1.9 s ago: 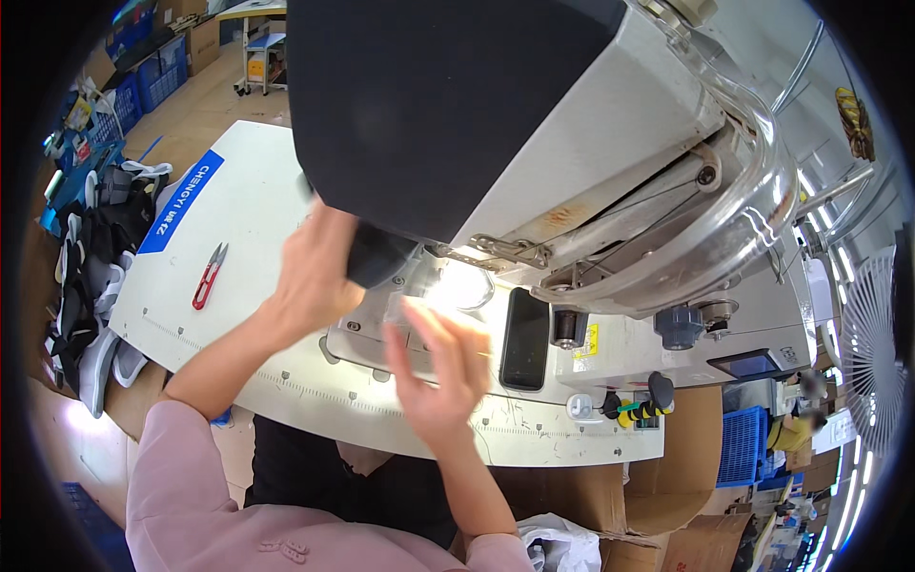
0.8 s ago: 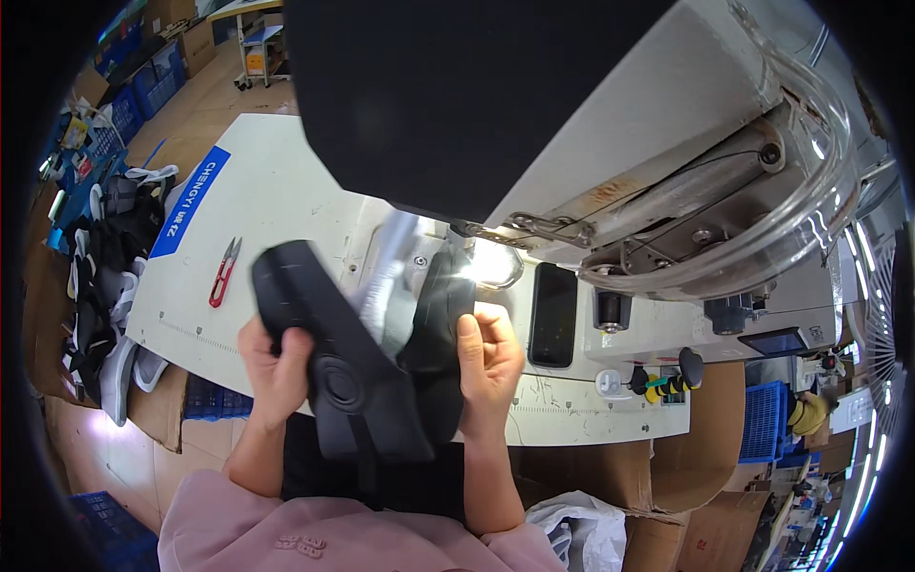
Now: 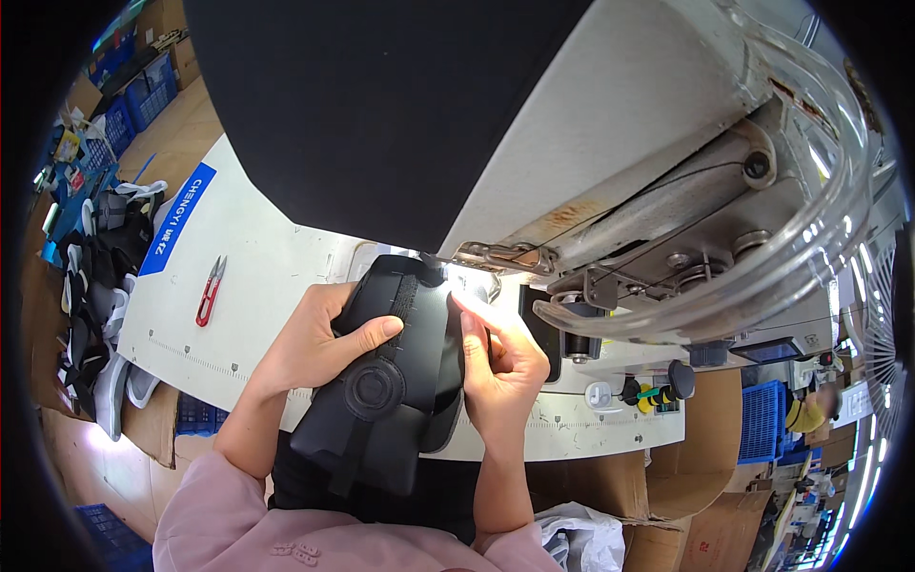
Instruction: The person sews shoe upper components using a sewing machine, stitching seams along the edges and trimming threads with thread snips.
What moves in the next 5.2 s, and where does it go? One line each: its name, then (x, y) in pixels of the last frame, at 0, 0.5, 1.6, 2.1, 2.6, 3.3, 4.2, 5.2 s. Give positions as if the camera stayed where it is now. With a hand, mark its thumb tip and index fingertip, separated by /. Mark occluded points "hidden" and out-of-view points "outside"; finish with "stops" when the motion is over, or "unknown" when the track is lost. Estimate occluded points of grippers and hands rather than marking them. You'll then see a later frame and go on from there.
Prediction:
black and gray shoe upper: (393, 365) (394, 359) (415, 344) (403, 332) (434, 322) (439, 332) (462, 345) (466, 333)
left hand: (397, 324)/(392, 321) (401, 318)/(395, 319) (353, 458)/(409, 435) (378, 431)/(421, 416) (359, 394)/(416, 378) (345, 393)/(415, 373) (369, 365)/(428, 338) (375, 332)/(432, 310)
right hand: (465, 324)/(462, 300) (465, 326)/(461, 300) (476, 364)/(459, 345) (483, 356)/(452, 334) (486, 330)/(469, 321) (490, 360)/(448, 339) (515, 314)/(508, 309) (517, 317)/(524, 313)

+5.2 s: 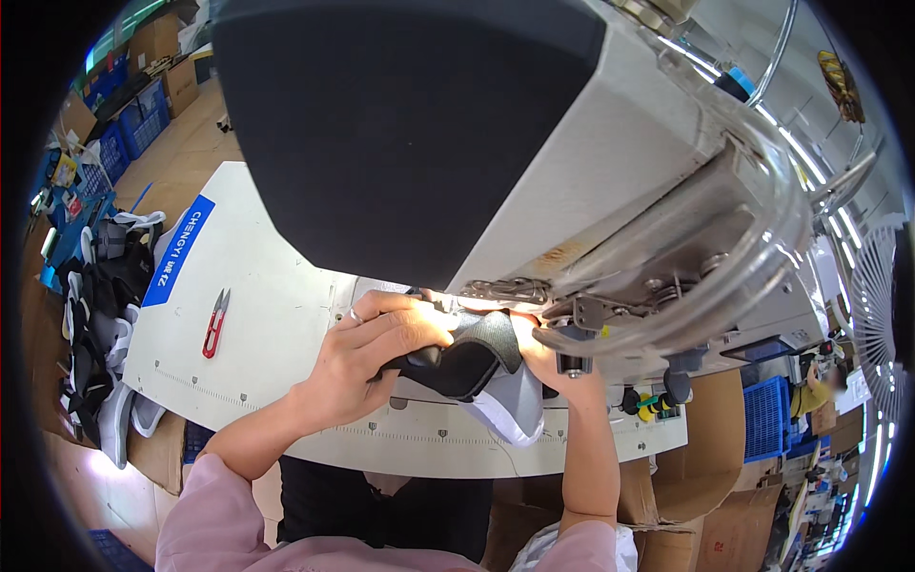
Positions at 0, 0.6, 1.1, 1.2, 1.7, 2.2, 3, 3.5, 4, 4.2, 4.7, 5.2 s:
black and gray shoe upper: (469, 357) (419, 368) (414, 308) (410, 305) (408, 325) (416, 327) (414, 306) (334, 249) (303, 381) (373, 408) (394, 390) (382, 382)
left hand: (383, 360)/(437, 338) (350, 312)/(357, 294) (400, 347)/(423, 345) (406, 354)/(430, 351) (383, 347)/(409, 351) (383, 355)/(409, 354) (400, 340)/(412, 336) (320, 233)/(325, 180) (310, 285)/(310, 251) (386, 319)/(393, 298) (414, 266)/(418, 251) (405, 259)/(408, 251)
right hand: (517, 340)/(523, 335) (490, 356)/(497, 351) (490, 312)/(503, 296) (486, 314)/(499, 299) (475, 322)/(486, 309) (486, 312)/(493, 301) (504, 299)/(503, 292) (501, 336)/(493, 328) (332, 384)/(349, 359) (394, 394)/(410, 392) (442, 338)/(441, 341) (430, 348)/(430, 343)

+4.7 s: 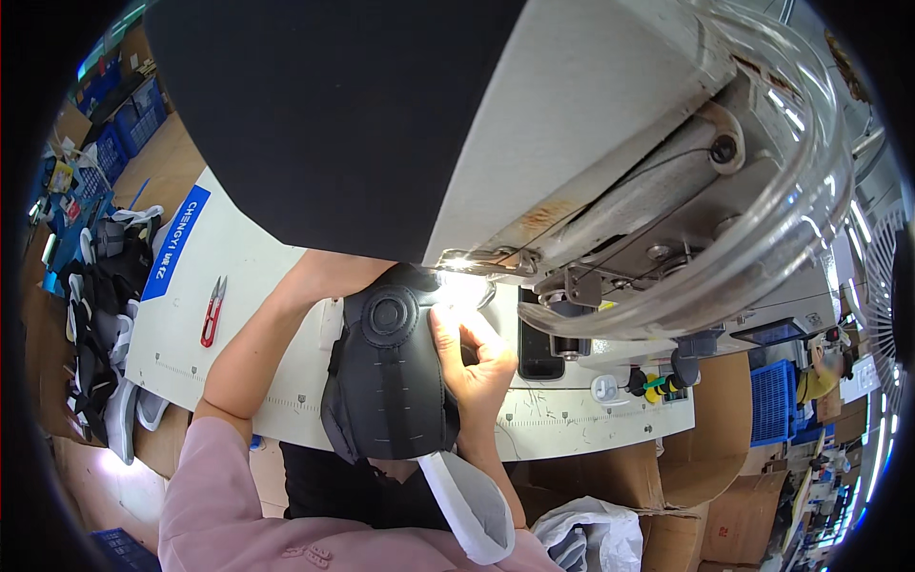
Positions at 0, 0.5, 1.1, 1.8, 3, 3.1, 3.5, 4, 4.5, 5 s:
black and gray shoe upper: (390, 372) (379, 363) (389, 349) (451, 363) (422, 387) (435, 397) (630, 568) hidden hidden hidden
black and gray shoe upper: (120, 416) (120, 416) (120, 416) (120, 416) (120, 416) (120, 416) (120, 416) (120, 416) (124, 419) (66, 389)
red thread snips: (213, 313) (213, 313) (213, 313) (213, 313) (357, 338) (317, 317) (289, 328) (278, 332) stops
left hand: (409, 242)/(413, 228) (400, 236)/(404, 228) (388, 231)/(395, 219) (292, 266)/(290, 256) (355, 340)/(350, 328) (328, 321)/(325, 311) (296, 318)/(287, 285) (211, 339)/(189, 310) (144, 416)/(124, 401) (68, 393)/(59, 386)
right hand: (438, 317)/(438, 319) (427, 327)/(427, 322) (442, 319)/(437, 318) (402, 398)/(405, 398) (382, 419)/(385, 420) (410, 431)/(412, 429) (594, 571)/(605, 566) (435, 431)/(431, 415) (333, 403)/(322, 391) (297, 429)/(288, 390)

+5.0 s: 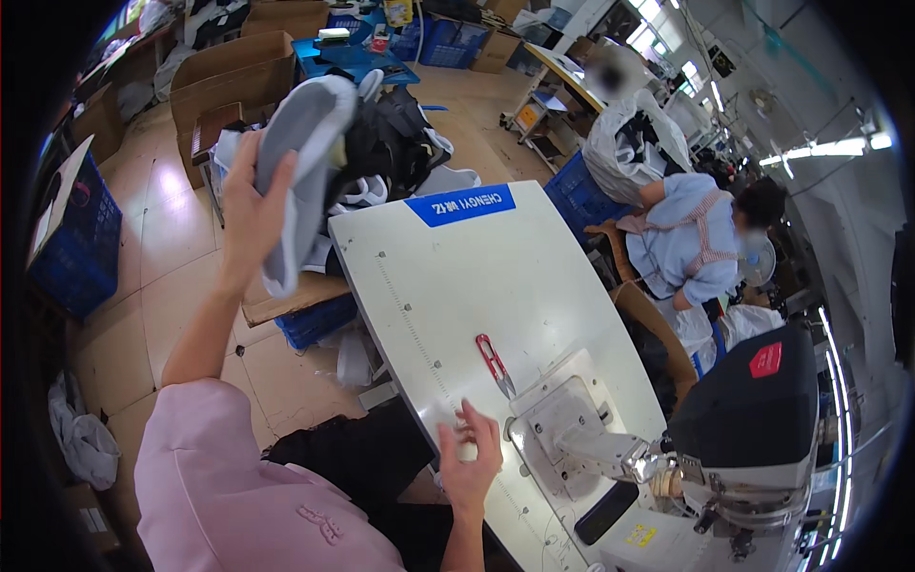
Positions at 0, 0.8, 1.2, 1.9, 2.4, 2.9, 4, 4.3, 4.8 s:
black and gray shoe upper: (312, 164) (491, 426) (574, 393) (550, 397) (587, 460) (586, 459) (587, 467) stops
left hand: (293, 160)/(288, 140) (476, 400)/(517, 306) (586, 342)/(617, 322) (597, 398)/(617, 404) (599, 443)/(628, 444) (593, 445)/(622, 446) (593, 450)/(624, 447) (582, 452)/(609, 454) (562, 465)/(590, 461)
right hand: (440, 429)/(469, 404) (493, 474)/(501, 446) (542, 514)/(567, 478) (610, 473)/(614, 473) (615, 487)/(632, 485) (606, 486)/(622, 463) (607, 487)/(622, 466) (617, 477)/(630, 463) (612, 467)/(626, 461)

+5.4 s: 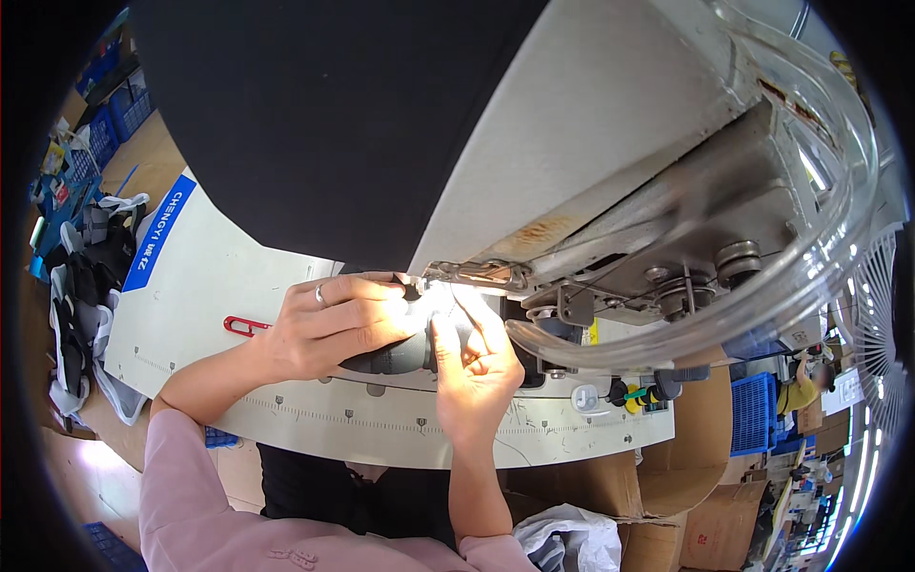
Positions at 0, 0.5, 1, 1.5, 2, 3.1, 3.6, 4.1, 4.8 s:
black and gray shoe upper: (407, 340) (411, 325) (412, 317) (417, 308) (398, 291) (282, 348) (307, 383) (364, 387) (372, 378)
left hand: (375, 340)/(395, 322) (373, 323)/(392, 314) (373, 329)/(400, 326) (369, 306)/(397, 306) (378, 290)/(394, 282) (250, 356)/(253, 307) (199, 374)/(216, 335) (364, 352)/(366, 319) (379, 335)/(381, 316)
right hand: (438, 332)/(458, 304) (440, 344)/(459, 316) (442, 343)/(444, 344) (444, 334)/(441, 329) (421, 317)/(438, 306) (327, 392)/(348, 359) (410, 352)/(388, 350) (443, 347)/(450, 326) (450, 343)/(448, 340)

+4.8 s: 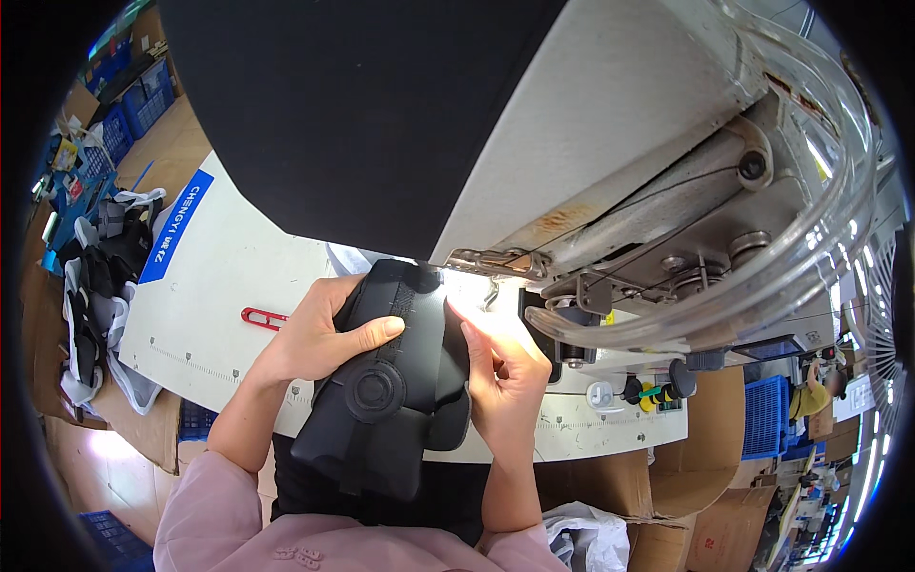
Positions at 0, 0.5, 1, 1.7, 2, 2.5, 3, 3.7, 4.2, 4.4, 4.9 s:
black and gray shoe upper: (393, 369) (385, 359) (425, 356) (410, 351) (416, 336) (433, 336) (441, 347) (450, 346) (455, 339) (459, 329) (463, 333)
left hand: (402, 326)/(404, 308) (402, 313)/(401, 294) (384, 453)/(401, 353) (376, 451)/(412, 423) (392, 436)/(419, 399) (359, 389)/(419, 366) (348, 385)/(404, 359) (357, 360)/(416, 336) (360, 347)/(416, 323) (370, 329)/(424, 308) (387, 321)/(422, 301)
right hand: (472, 335)/(470, 333) (466, 330)/(462, 307) (476, 357)/(473, 336) (489, 361)/(449, 347) (490, 354)/(452, 328) (484, 338)/(474, 329) (489, 365)/(444, 336) (492, 343)/(499, 331) (511, 308)/(503, 294) (511, 311)/(511, 294) (510, 316)/(519, 308)

